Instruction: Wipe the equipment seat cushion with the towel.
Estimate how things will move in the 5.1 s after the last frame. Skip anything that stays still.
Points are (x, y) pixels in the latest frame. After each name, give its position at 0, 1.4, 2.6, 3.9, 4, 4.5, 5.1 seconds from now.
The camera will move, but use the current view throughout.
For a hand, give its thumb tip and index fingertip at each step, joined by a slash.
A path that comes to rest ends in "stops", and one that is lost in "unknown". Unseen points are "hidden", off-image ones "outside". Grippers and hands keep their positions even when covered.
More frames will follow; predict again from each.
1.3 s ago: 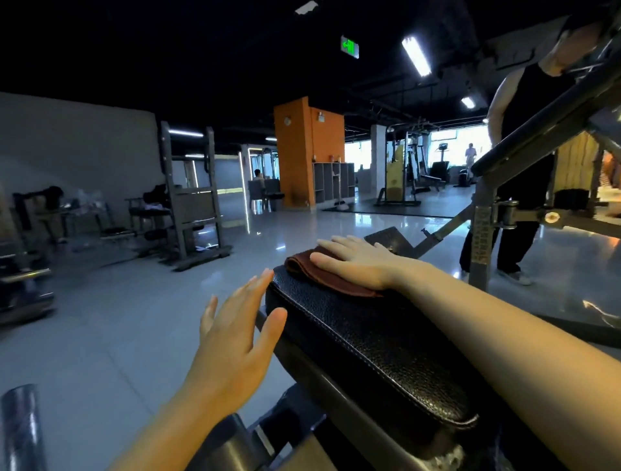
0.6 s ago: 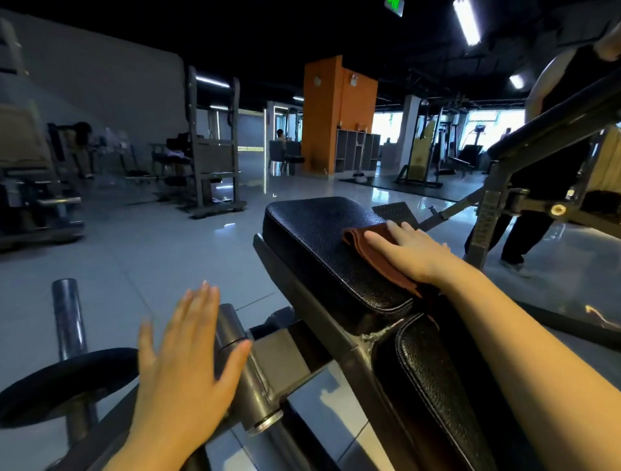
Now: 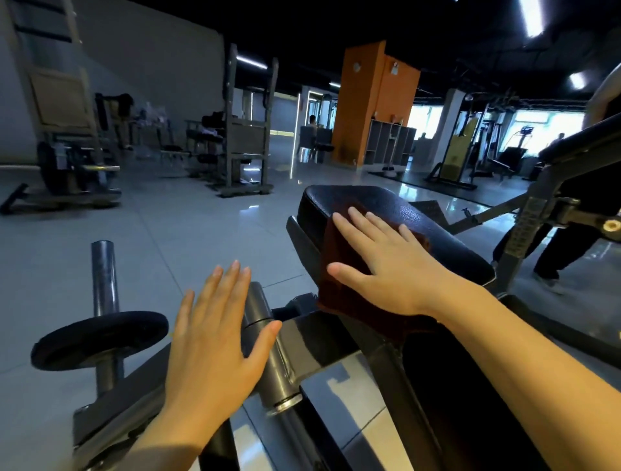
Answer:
brown towel: (361, 282) (391, 300) (366, 278) (368, 292) (353, 269) (392, 297) (395, 305)
left hand: (278, 319)/(246, 266) (266, 357)/(237, 304) (268, 371)/(219, 311) (258, 388)/(231, 335) (254, 386)/(229, 334) (253, 394)/(234, 335) (257, 392)/(233, 337)
right hand: (328, 260)/(332, 208) (347, 288)/(359, 218) (338, 268)/(336, 206) (330, 272)/(351, 211) (316, 251)/(330, 191) (391, 341)/(358, 237) (387, 341)/(355, 237)

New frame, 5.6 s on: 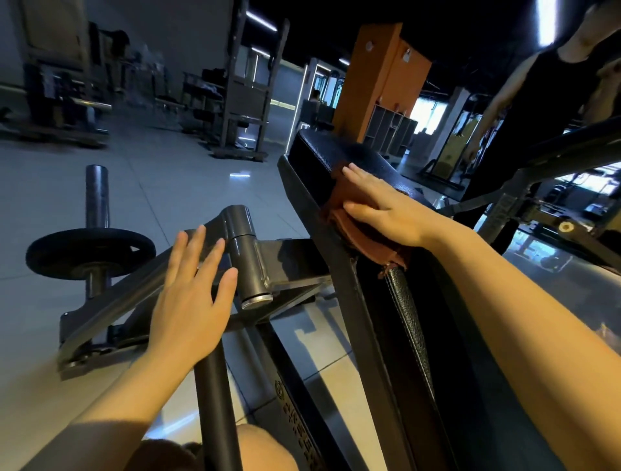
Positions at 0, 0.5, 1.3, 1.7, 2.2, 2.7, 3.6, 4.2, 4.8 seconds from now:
brown towel: (364, 221) (376, 196) (311, 176) (302, 147) (295, 159) (295, 162) (311, 180) (322, 185) (358, 164)
left hand: (233, 269)/(221, 232) (234, 271)/(222, 232) (207, 202)/(196, 163) (206, 198)/(212, 160) (237, 195)/(246, 174) (229, 205)/(239, 185) (228, 205)/(238, 184) (215, 192)/(229, 178) (257, 202)/(260, 175)
right hand: (343, 206)/(344, 166) (361, 179)/(365, 166) (291, 173)/(314, 128) (289, 148)/(310, 122) (281, 179)/(294, 153) (276, 169)/(297, 150) (285, 203)/(299, 173) (297, 164)/(342, 141) (339, 133)/(358, 144)

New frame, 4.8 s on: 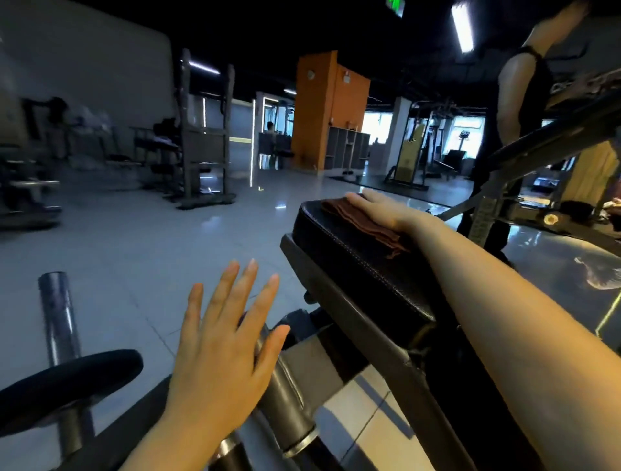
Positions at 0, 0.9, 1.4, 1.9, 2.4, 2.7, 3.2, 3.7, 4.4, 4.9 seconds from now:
brown towel: (367, 221) (435, 284) (422, 349) (341, 235) (393, 327) (347, 277) (318, 255) (392, 329) (332, 283) (369, 304)
left hand: (283, 324)/(272, 279) (294, 454)/(265, 385) (287, 461)/(261, 382) (288, 454)/(255, 375) (276, 432)/(259, 360) (281, 446)/(267, 373) (273, 432)/(255, 361) (277, 444)/(258, 371) (262, 439)/(257, 368) (275, 447)/(261, 368)
right hand: (341, 196)/(358, 197) (424, 251)/(434, 248) (402, 308)/(412, 256) (329, 201)/(356, 201) (375, 334)/(392, 248) (318, 277)/(357, 227) (304, 266)/(332, 202) (365, 315)/(408, 249) (310, 299)/(329, 210) (336, 293)/(382, 237)

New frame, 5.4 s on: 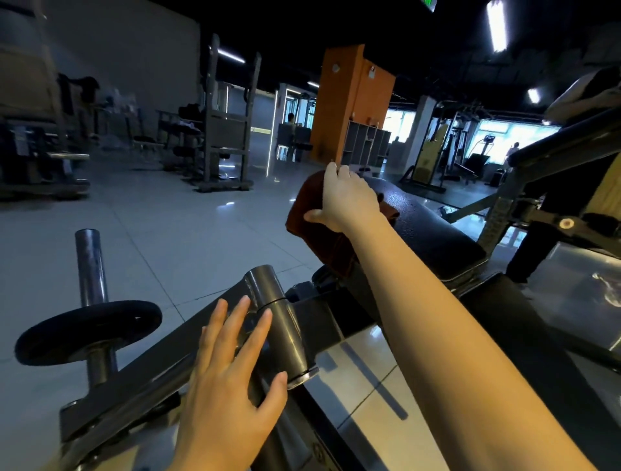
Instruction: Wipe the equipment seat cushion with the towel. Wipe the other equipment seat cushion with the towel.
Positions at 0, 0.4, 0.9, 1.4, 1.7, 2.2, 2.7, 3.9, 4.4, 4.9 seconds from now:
brown towel: (325, 221) (391, 297) (401, 238) (396, 289) (349, 237) (380, 217) (394, 268) outside hidden hidden
left hand: (286, 376)/(272, 300) (292, 377)/(271, 306) (280, 369)/(265, 301) (278, 365)/(263, 305) (279, 365)/(266, 302) (276, 365)/(256, 304) (281, 354)/(250, 297) unknown
right hand: (304, 214)/(336, 162) (357, 272)/(391, 211) (377, 197)/(387, 181) (370, 287)/(399, 214) (324, 234)/(347, 183) (361, 183)/(374, 186) (373, 271)/(407, 218) unknown

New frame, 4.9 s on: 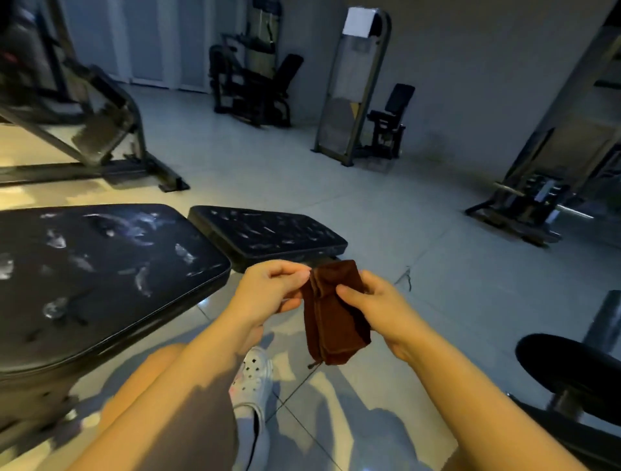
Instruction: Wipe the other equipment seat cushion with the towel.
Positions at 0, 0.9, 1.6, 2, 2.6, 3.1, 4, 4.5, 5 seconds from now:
brown towel: (335, 311) (194, 319) (191, 321) (181, 302) (168, 325) (164, 322) (160, 346) (140, 355) (164, 367)
left hand: (306, 273)/(313, 270) (199, 276)/(203, 276) (175, 273)/(182, 271) (137, 267)/(142, 270) (139, 298)/(136, 301) (172, 305)/(155, 303) (175, 305)/(160, 309) (120, 298)/(127, 293) (114, 320)/(111, 326)
right hand: (335, 282)/(331, 275) (243, 287)/(248, 291) (191, 337)/(216, 313) (203, 270)/(194, 263) (170, 283)/(178, 273) (154, 275)/(167, 265) (158, 301)/(157, 277) (156, 313)/(158, 317) (184, 356)/(183, 351)

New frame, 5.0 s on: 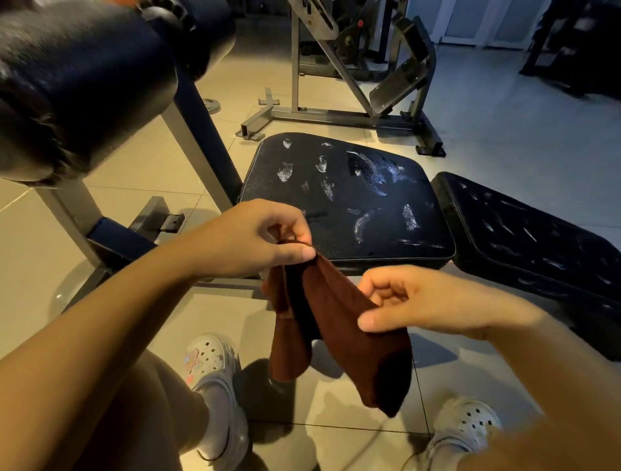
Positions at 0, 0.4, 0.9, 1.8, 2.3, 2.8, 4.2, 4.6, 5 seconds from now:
brown towel: (335, 320) (330, 295) (352, 286) (350, 311) (384, 322) (348, 291) (344, 273) (333, 291) (331, 306)
left hand: (318, 248)/(314, 252) (292, 231)/(295, 234) (299, 224)/(313, 230) (333, 230)/(342, 259) (340, 285)/(328, 262) (320, 226)/(317, 228) (321, 206)/(309, 197) (322, 222)/(312, 212) (285, 256)/(288, 253)
right hand: (358, 323)/(359, 318) (387, 289)/(389, 284) (414, 267)/(429, 260) (375, 276)/(371, 268) (395, 270)/(408, 265) (389, 287)/(375, 280) (400, 252)/(394, 247) (405, 245)/(403, 250) (377, 262)/(379, 268)

